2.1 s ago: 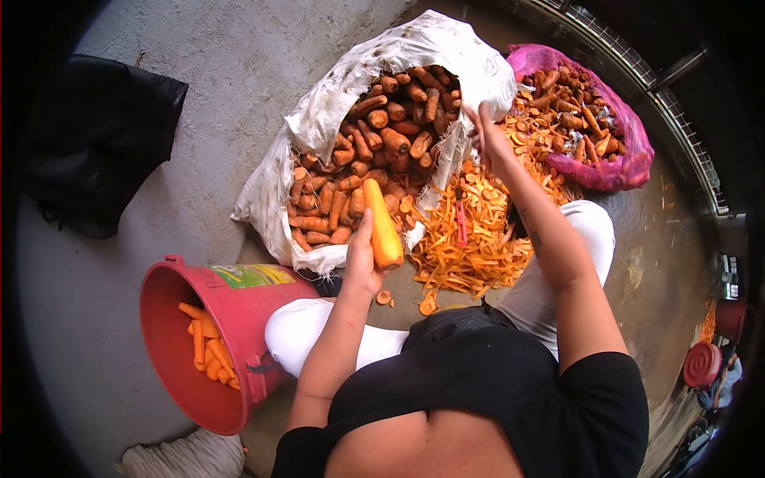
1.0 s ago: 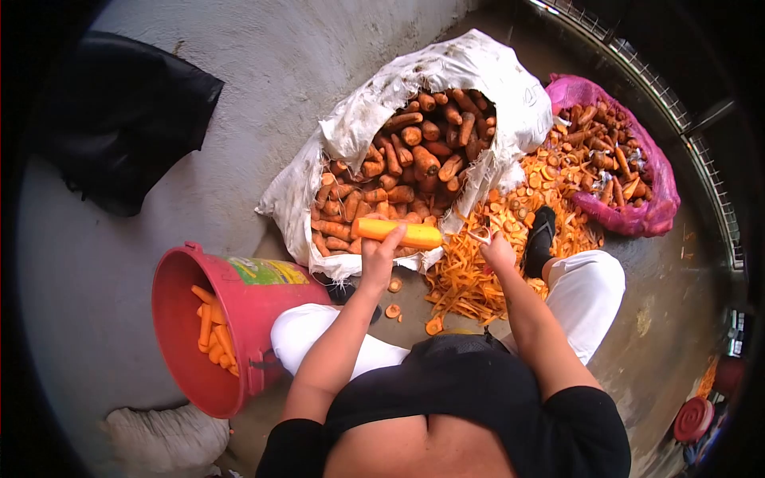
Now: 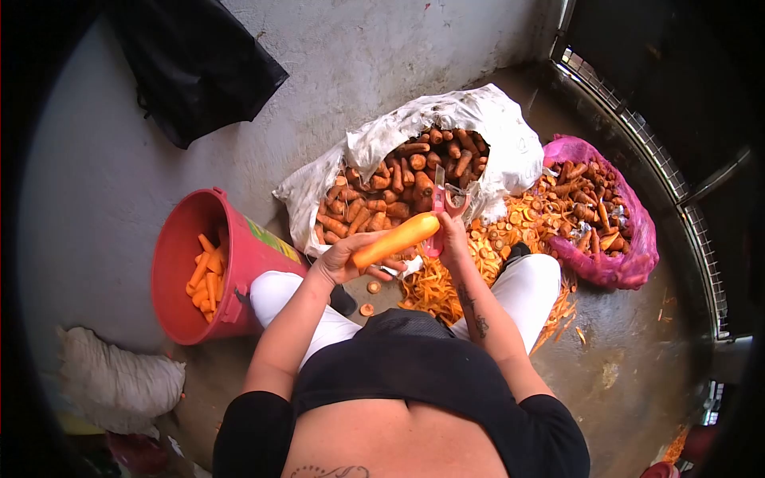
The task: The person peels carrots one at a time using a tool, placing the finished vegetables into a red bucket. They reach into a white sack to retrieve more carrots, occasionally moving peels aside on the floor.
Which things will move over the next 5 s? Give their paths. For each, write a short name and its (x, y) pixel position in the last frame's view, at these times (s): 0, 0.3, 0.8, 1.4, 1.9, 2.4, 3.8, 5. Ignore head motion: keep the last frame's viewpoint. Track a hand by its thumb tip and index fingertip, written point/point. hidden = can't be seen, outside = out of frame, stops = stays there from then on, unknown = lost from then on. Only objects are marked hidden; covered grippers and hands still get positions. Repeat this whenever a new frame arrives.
large peeled carrot: (397, 240) (412, 242) (402, 215) (400, 220) (399, 221) (404, 222) (414, 236) (418, 231)
red-handled knife: (438, 215) (445, 206) (446, 233) (430, 238) (429, 236) (429, 235) (447, 250) (444, 258)
Y-shaped vegetable peeler: (454, 203) (455, 205) (457, 245) (441, 245) (438, 247) (439, 243) (459, 254) (446, 263)
left hand: (377, 232)/(404, 232) (419, 262)/(415, 242) (395, 224)/(390, 207) (393, 231)/(389, 218) (389, 230)/(389, 216) (390, 232)/(390, 214) (416, 260)/(421, 244) (412, 236)/(411, 222)
right hand: (435, 211)/(434, 198) (436, 219)/(445, 194) (447, 244)/(442, 239) (432, 249)/(434, 249) (428, 250)/(428, 248) (431, 250)/(432, 254) (457, 259)/(458, 265) (437, 262)/(439, 259)

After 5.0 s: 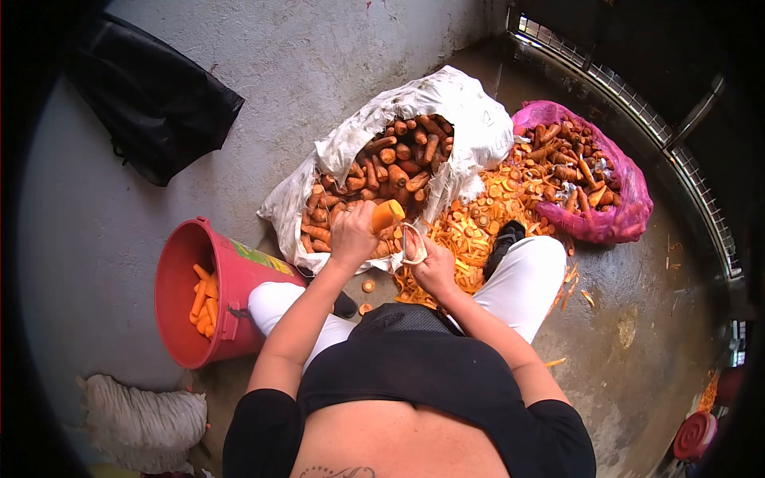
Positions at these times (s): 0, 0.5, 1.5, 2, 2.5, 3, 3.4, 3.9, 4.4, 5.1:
large peeled carrot: (381, 217) (379, 218) (362, 206) (362, 232) (358, 230) (337, 231) (191, 240) hidden hidden hidden
red-handled knife: (404, 237) (401, 233) (423, 226) (419, 220) (416, 216) (415, 182) (410, 171) (404, 174) (400, 193) hidden
Y-shaped vegetable peeler: (414, 244) (411, 239) (433, 232) (427, 228) (424, 221) (425, 185) (418, 175) (412, 178) (407, 195) hidden
left hand: (377, 224)/(372, 210) (368, 227)/(369, 214) (378, 215)/(365, 207) (349, 193)/(374, 217) (373, 225)/(360, 213) (352, 226)/(329, 215) (182, 217)/(176, 223) (186, 237)/(166, 229) (309, 219)/(304, 215) (262, 181)/(264, 176)
right hand: (403, 244)/(407, 241) (404, 238)/(406, 236) (426, 233)/(430, 244) (419, 227)/(425, 244) (417, 220)/(420, 236) (415, 189)/(427, 204) (409, 178)/(420, 194) (403, 182)/(417, 196) (397, 202)/(412, 202) (336, 238)/(340, 234)

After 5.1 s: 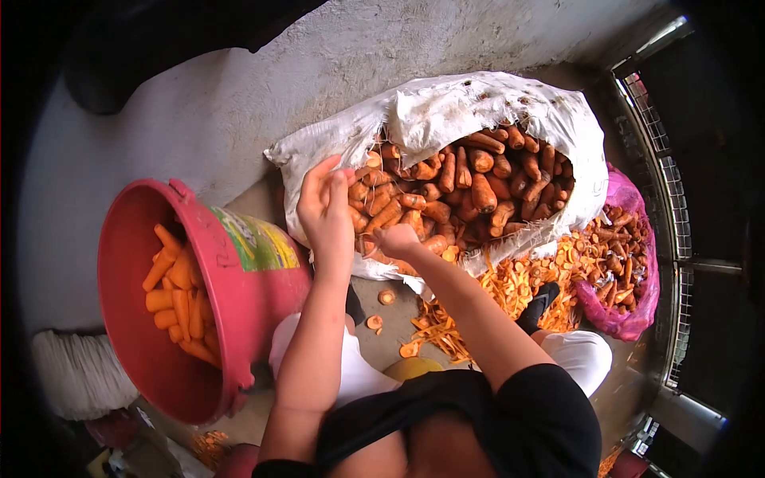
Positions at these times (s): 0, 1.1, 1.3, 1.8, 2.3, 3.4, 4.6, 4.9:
thick tapered carrot: hidden (438, 255) (483, 264) (487, 265) (488, 264) (481, 279) (481, 278) (485, 292)
red-handled knife: hidden (477, 295) (554, 417) (571, 393) (563, 367) (542, 350) (525, 319) (528, 336)
Y-shaped vegetable peeler: hidden (485, 222) (531, 265) (544, 314) (532, 299) (513, 306) (523, 295) (535, 282)
left hand: (339, 172)/(341, 158) (400, 190)/(391, 171) (504, 314)/(502, 254) (473, 279)/(474, 261) (473, 273)/(480, 260) (468, 291)/(471, 278) (499, 297)/(494, 279) (504, 318)/(502, 292)
right hand: (379, 243)/(383, 237) (452, 239)/(443, 229) (497, 268)/(492, 244) (538, 314)/(518, 314) (522, 299)/(510, 315) (506, 304)/(496, 320) (522, 302)/(524, 300) (529, 284)/(528, 281)

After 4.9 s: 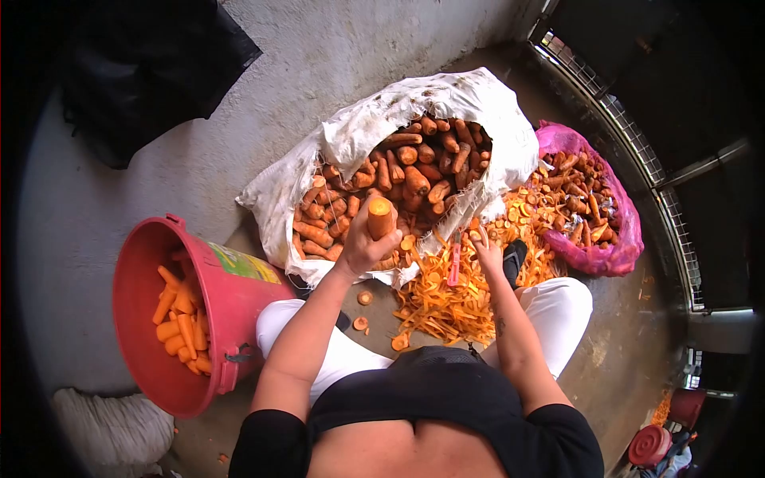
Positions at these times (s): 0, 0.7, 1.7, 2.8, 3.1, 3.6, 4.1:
thick tapered carrot: (380, 220) (390, 238) (426, 277) (430, 288) (434, 289) (435, 284) (431, 283)
Y-shaped vegetable peeler: (480, 234) (437, 216) (445, 271) (440, 291) (445, 263) (478, 218) (445, 291)
left hand: (399, 233)/(391, 215) (379, 211)/(396, 221) (422, 252)/(436, 255) (420, 259)/(437, 265) (425, 266)/(444, 280) (429, 263)/(447, 275) (422, 256)/(435, 261)
right hand: (472, 237)/(477, 238) (449, 206)/(446, 209) (446, 239)/(461, 251) (439, 258)/(450, 266) (452, 237)/(459, 246) (490, 199)/(502, 217) (448, 260)/(466, 269)

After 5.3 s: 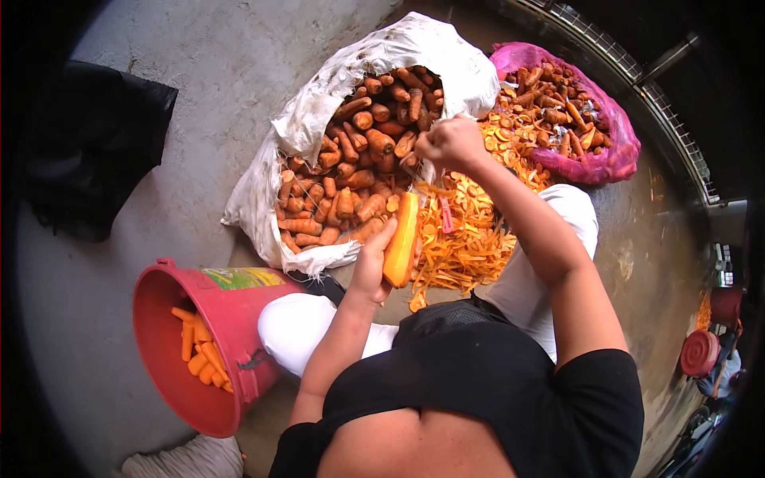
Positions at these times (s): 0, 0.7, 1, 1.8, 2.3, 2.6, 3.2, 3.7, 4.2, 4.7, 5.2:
thick tapered carrot: (402, 239) (398, 233) (399, 234) (392, 230) (396, 233) (403, 242) (384, 229) (393, 228) (402, 243) (392, 226) (399, 233)
Y-shaped vegetable peeler: (421, 166) (405, 239) (402, 215) (405, 219) (402, 242) (407, 196) (409, 189) (401, 234) (410, 189) (401, 197) (406, 237)
left hand: (387, 219)/(412, 222) (385, 212)/(401, 211) (387, 213)/(404, 211) (377, 211)/(398, 208) (380, 215)/(398, 213) (389, 218)/(410, 225) (370, 210)/(395, 209) (380, 208)/(397, 206) (392, 219)/(413, 227) (376, 209)/(398, 207) (384, 212)/(398, 213)
right hand: (418, 139)/(434, 150) (400, 204)/(422, 207) (400, 192)/(420, 199) (401, 182)/(416, 193) (396, 206)/(419, 212) (408, 166)/(422, 175) (411, 155)/(422, 166) (394, 199)/(408, 204) (410, 156)/(428, 168) (404, 163)/(413, 173) (399, 198)/(423, 208)

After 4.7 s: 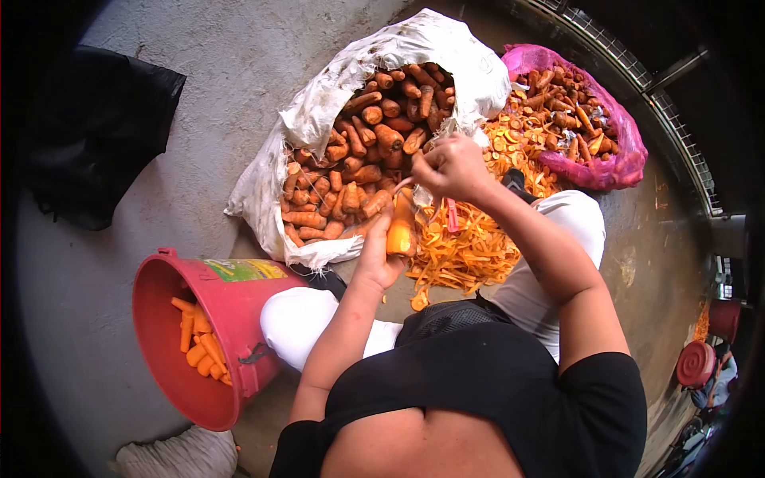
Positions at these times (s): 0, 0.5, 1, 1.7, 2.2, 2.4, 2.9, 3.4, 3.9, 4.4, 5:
Y-shaped vegetable peeler: (412, 195) (416, 235) (434, 170) (407, 231) (433, 164) (431, 159) (409, 236) (438, 155) (404, 233) (437, 157) (407, 230)
left hand: (386, 205)/(408, 205) (393, 209)/(408, 211) (399, 214)/(424, 223) (386, 211)/(401, 208) (395, 216)/(421, 221) (385, 205)/(413, 207) (387, 212)/(403, 212) (393, 212)/(420, 219) (382, 210)/(399, 207) (390, 214)/(418, 218) (384, 211)/(407, 211)
right hand: (418, 160)/(425, 171) (411, 195)/(435, 206) (438, 139)/(456, 157) (403, 194)/(422, 205) (443, 139)/(459, 160) (438, 131)/(450, 150) (406, 198)/(425, 209) (445, 128)/(461, 143) (403, 195)/(424, 204) (450, 129)/(465, 153) (407, 193)/(428, 201)

